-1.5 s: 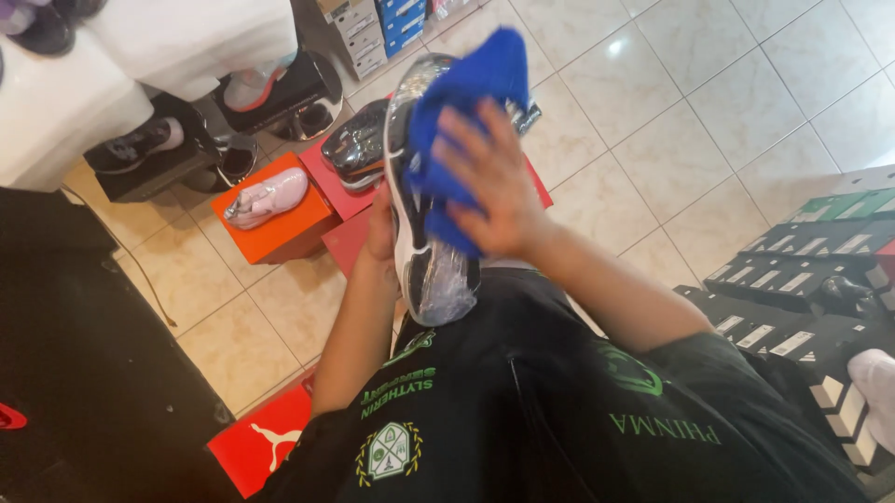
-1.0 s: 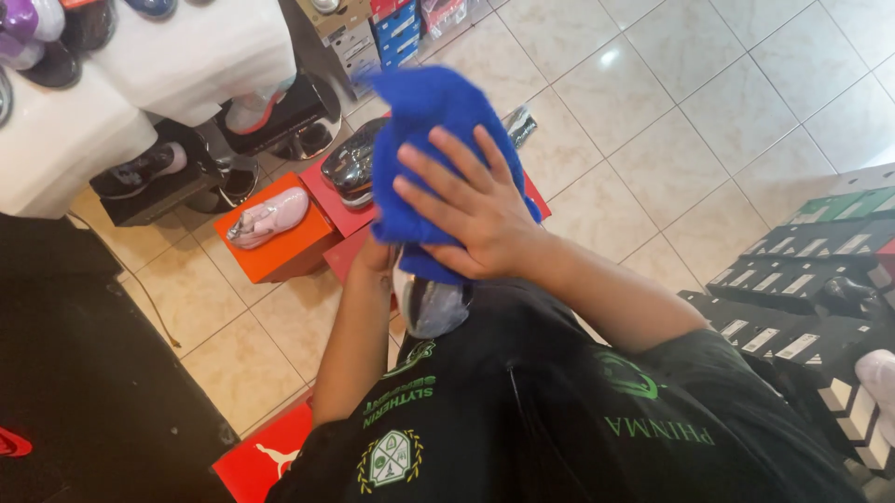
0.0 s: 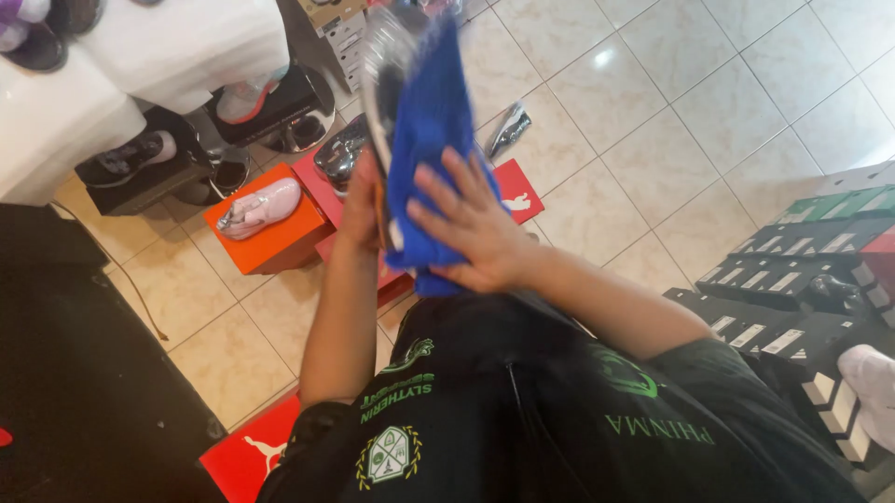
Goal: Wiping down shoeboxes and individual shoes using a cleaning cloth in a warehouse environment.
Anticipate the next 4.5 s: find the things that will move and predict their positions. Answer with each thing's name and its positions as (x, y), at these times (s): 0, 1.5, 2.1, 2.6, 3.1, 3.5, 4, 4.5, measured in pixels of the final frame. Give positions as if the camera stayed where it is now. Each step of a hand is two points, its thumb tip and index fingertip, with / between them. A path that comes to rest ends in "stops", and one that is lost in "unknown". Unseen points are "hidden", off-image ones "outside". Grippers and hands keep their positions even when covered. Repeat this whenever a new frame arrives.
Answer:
blue cleaning cloth: (434, 154) (453, 370) (274, 500) (323, 481) (342, 461) (324, 483) (325, 472) (317, 464)
plastic-wrapped black sneaker with pink stripe: (389, 105) (361, 474) outside outside outside outside outside outside
left hand: (365, 156)/(418, 145) (430, 383)/(327, 377) outside outside (300, 495)/(269, 484) (282, 487)/outside (281, 487)/outside (270, 502)/outside
right hand: (429, 276)/(403, 209) (433, 352)/(359, 306) outside/(233, 473) (285, 500)/(292, 459) (312, 467)/(313, 458) (299, 490)/(298, 477) (313, 484)/(295, 467) (300, 476)/(293, 459)

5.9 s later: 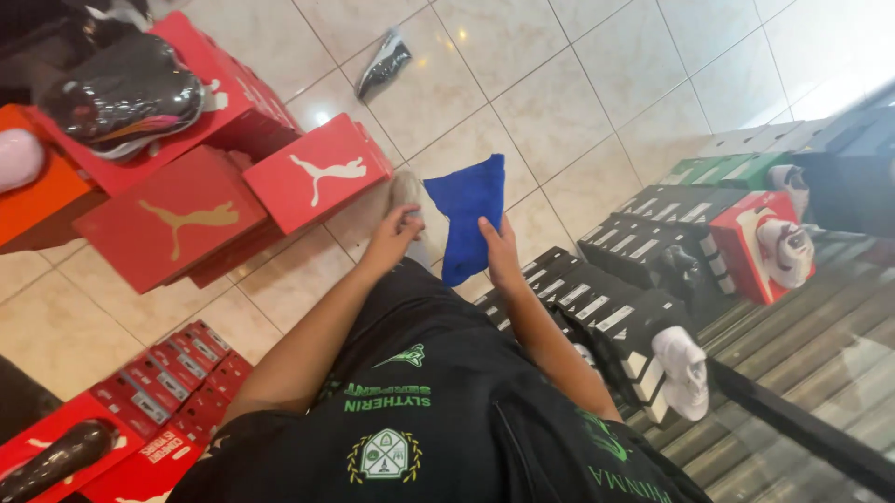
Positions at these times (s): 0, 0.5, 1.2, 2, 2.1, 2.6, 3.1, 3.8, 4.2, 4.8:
blue cleaning cloth: (468, 212) (461, 107) (402, 122) (427, 168) (438, 180) (328, 124) (200, 309) (193, 323) (181, 320) (301, 339)
plastic-wrapped black sneaker with white sole: (383, 66) (383, 66) (348, 127) (364, 125) (368, 142) (231, 106) (127, 345) (133, 364) (117, 366) (117, 366)
left hand: (418, 222)/(419, 205) (413, 127)/(409, 123) (345, 156)/(335, 137) (379, 160)/(370, 159) (392, 190)/(383, 184) (311, 162)/(268, 154) (233, 314)/(195, 337) (166, 352)/(160, 386) (177, 360)/(178, 378) (324, 372)/(316, 378)
right hand: (477, 215)/(484, 197) (463, 92)/(470, 92) (403, 118)/(408, 120) (450, 167)/(427, 161) (452, 175)/(429, 166) (314, 120)/(302, 102) (188, 316)/(149, 301) (183, 329)/(171, 322) (171, 322)/(161, 314) (286, 340)/(290, 337)

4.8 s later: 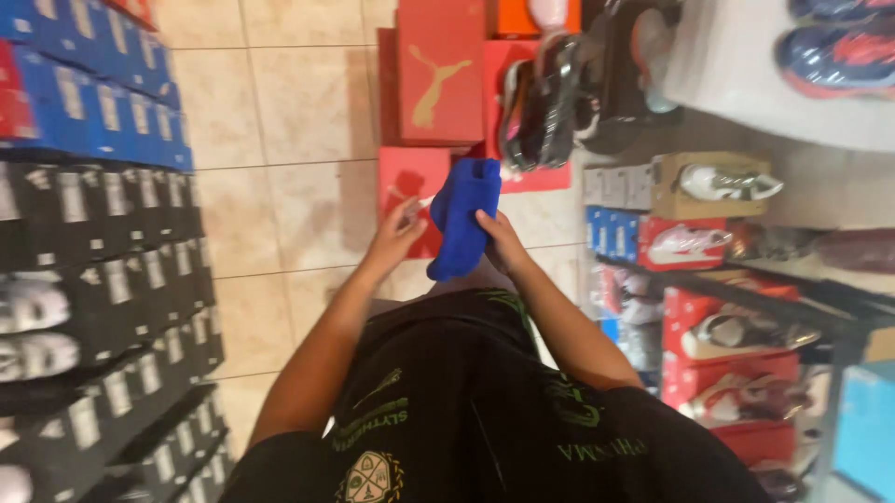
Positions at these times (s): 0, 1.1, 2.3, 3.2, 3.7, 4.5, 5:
blue cleaning cloth: (463, 217) (484, 199) (574, 253) (585, 262) (698, 157) (774, 57) (742, 82)
red shoebox with white Puma logo: (414, 193) (414, 193) (414, 193) (553, 225) (648, 123) (643, 128) (632, 126)
left hand: (427, 221)/(417, 196) (487, 207)/(470, 187) (580, 163)/(594, 142) (649, 165)/(648, 138) (752, 37)/(725, 31) (750, 16)/(748, 19) (741, 20)/(737, 19)
right hand: (477, 212)/(468, 205) (496, 217)/(522, 169) (572, 258)/(575, 266) (596, 233)/(591, 236) (706, 163)/(700, 172) (739, 53)/(760, 44) (698, 61)/(738, 64)

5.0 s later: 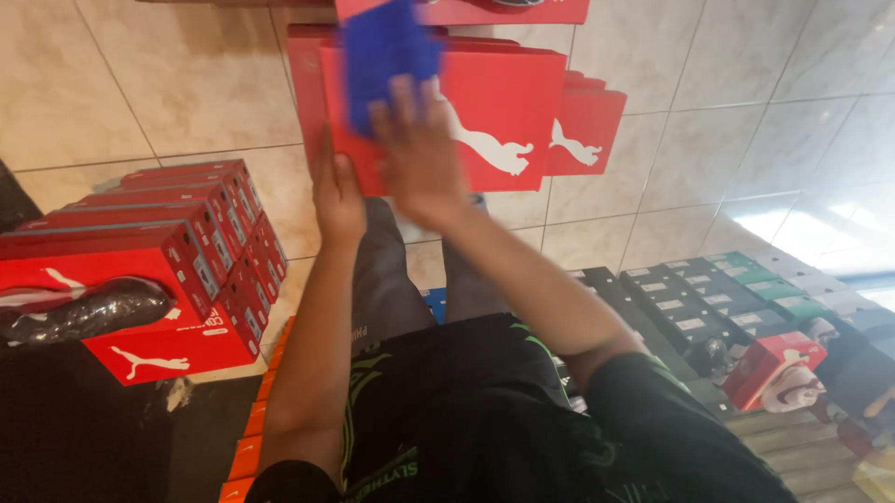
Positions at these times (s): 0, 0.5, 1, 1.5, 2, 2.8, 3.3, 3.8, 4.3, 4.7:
blue cleaning cloth: (387, 63) (511, 84) (487, 94) (335, 128) (424, 56) (425, 109) (545, 105) (390, 106) (432, 85) (475, 110)
red shoebox with white Puma logo: (447, 119) (444, 120) (435, 130) (454, 137) (440, 136) (436, 143) (420, 143) (423, 148) (435, 136) (451, 129)
left hand: (339, 159)/(326, 131) (343, 152)/(334, 115) (328, 158)/(314, 127) (330, 179)/(343, 185) (326, 134)/(303, 101) (324, 112)/(295, 82) (317, 108)/(292, 81) (319, 113)/(293, 85) (320, 109)/(301, 78) (318, 106)/(313, 73)
right hand: (388, 160)/(376, 106) (482, 144)/(495, 99) (480, 160)/(472, 117) (365, 200)/(339, 161) (429, 108)/(419, 38) (371, 48)/(381, 55) (508, 49)/(494, 48) (337, 49)/(322, 48) (440, 74)/(427, 35) (474, 159)/(466, 112)

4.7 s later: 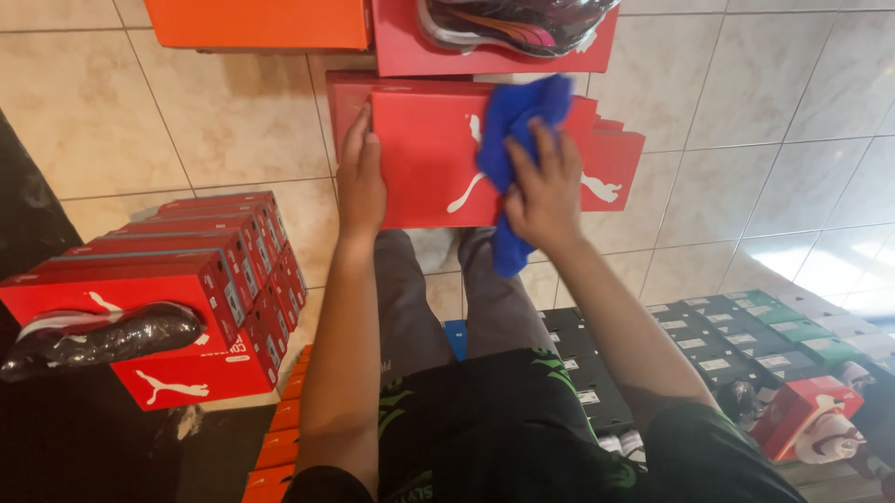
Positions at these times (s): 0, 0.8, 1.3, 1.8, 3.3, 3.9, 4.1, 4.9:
blue cleaning cloth: (517, 140) (449, 112) (551, 169) (590, 217) (485, 219) (422, 215) (551, 220) (433, 255)
red shoebox with white Puma logo: (478, 158) (467, 162) (462, 161) (458, 155) (464, 156) (463, 154) (466, 156) (446, 151)
left hand: (370, 133)/(366, 103) (333, 148)/(347, 108) (381, 128)/(348, 102) (380, 124)/(353, 102) (383, 128)/(349, 105) (388, 132)/(351, 104) (384, 128)/(351, 101) (414, 341)/(392, 226)
right hand: (513, 186)/(509, 141) (443, 187)/(434, 117) (541, 157)/(595, 106) (549, 235)/(554, 216) (477, 216)/(468, 211) (418, 223)/(412, 214) (515, 210)/(499, 216) (432, 253)/(415, 227)

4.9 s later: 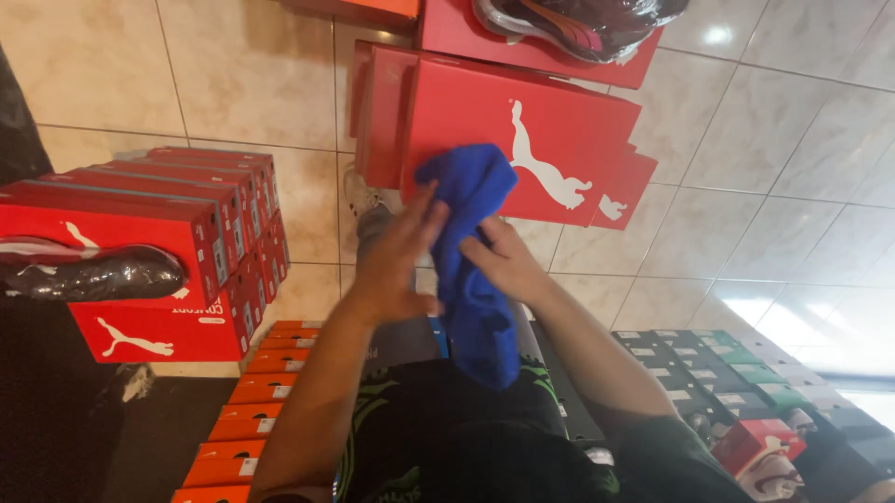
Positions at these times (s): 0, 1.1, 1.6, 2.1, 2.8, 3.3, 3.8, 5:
blue cleaning cloth: (470, 245) (416, 176) (420, 172) (419, 152) (414, 171) (423, 146) (450, 99) (411, 138)
red shoebox with white Puma logo: (520, 142) (523, 147) (523, 153) (517, 152) (518, 153) (522, 152) (523, 158) (520, 167)
left hand: (442, 322)/(445, 204) (416, 199)/(404, 149) (426, 203)/(412, 146) (425, 176)/(418, 125) (422, 190)/(413, 149) (425, 173)/(409, 120) (446, 101)/(438, 67) (410, 151)/(397, 105)
right hand: (462, 244)/(452, 214) (498, 163)/(523, 114) (500, 167)/(524, 118) (498, 169)/(521, 120) (496, 167)/(519, 118) (498, 168)/(521, 119) (502, 165)/(524, 119) (577, 151)/(607, 114)

